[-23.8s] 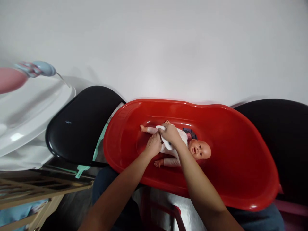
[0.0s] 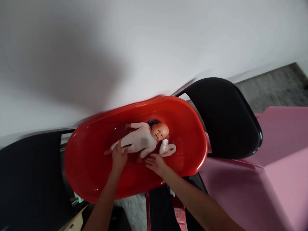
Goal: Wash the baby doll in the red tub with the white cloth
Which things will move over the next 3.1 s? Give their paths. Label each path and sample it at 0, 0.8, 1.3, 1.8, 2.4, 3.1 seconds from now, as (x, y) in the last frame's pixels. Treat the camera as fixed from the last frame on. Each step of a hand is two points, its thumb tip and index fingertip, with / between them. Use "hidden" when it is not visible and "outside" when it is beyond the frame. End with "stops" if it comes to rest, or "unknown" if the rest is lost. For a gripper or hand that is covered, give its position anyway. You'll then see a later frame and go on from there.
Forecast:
left hand: (127, 147)/(122, 139) (119, 174)/(119, 170) (123, 175)/(123, 169) (122, 174)/(121, 168) (124, 184)/(124, 174) (122, 183)/(119, 175)

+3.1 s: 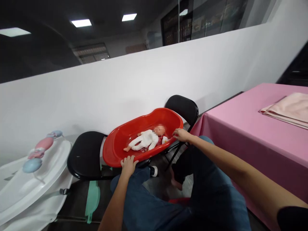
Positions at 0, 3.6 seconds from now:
white washcloth: (165, 139) (161, 128)
left hand: (136, 159)/(134, 157) (161, 136)/(153, 130)
right hand: (174, 137)/(172, 136) (158, 126)/(159, 128)

